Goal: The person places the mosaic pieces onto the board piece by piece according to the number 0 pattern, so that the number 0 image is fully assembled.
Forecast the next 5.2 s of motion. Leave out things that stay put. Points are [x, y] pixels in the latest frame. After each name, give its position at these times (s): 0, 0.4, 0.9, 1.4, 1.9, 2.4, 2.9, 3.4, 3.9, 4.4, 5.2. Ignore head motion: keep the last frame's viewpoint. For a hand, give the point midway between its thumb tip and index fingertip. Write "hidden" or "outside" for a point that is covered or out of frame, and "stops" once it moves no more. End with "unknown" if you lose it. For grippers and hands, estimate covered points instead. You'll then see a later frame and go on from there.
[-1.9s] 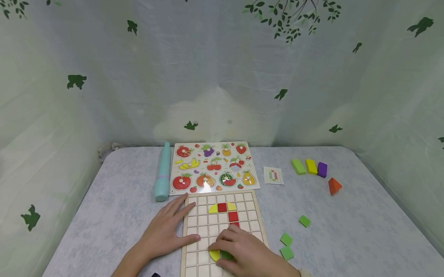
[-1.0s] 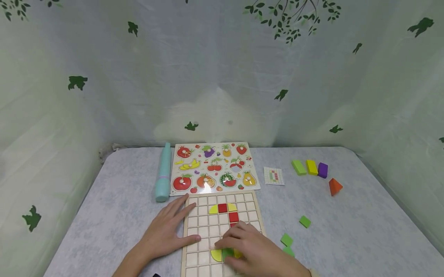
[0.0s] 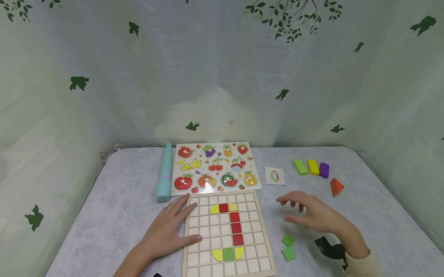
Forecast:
green square mosaic tile: [306, 222] [306, 222] [304, 221] [282, 216] [273, 216] [252, 224] [230, 237] [218, 243] stops
right hand: [273, 210] [292, 213] [295, 218] [274, 216] [263, 217] [243, 225] [223, 238] [212, 245] [212, 244] [233, 234] [274, 251]

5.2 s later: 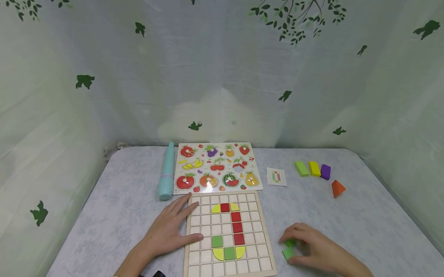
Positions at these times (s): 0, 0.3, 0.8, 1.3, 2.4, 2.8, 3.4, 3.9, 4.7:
green square mosaic tile: [289, 254] [285, 251] [279, 243] [272, 227] [232, 220] [219, 227] stops
green square mosaic tile: [289, 242] [290, 244] [287, 239] [279, 224] stops
right hand: [275, 251] [276, 250] [270, 244] [263, 228] [223, 220] [211, 230] [210, 232] [224, 226] [263, 214]

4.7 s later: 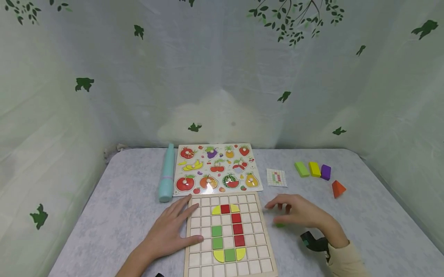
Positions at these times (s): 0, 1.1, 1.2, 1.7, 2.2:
green square mosaic tile: [280, 223] [270, 219] [265, 219] [245, 215] [229, 219]
right hand: [263, 215] [261, 220] [257, 219] [237, 216] [222, 220]

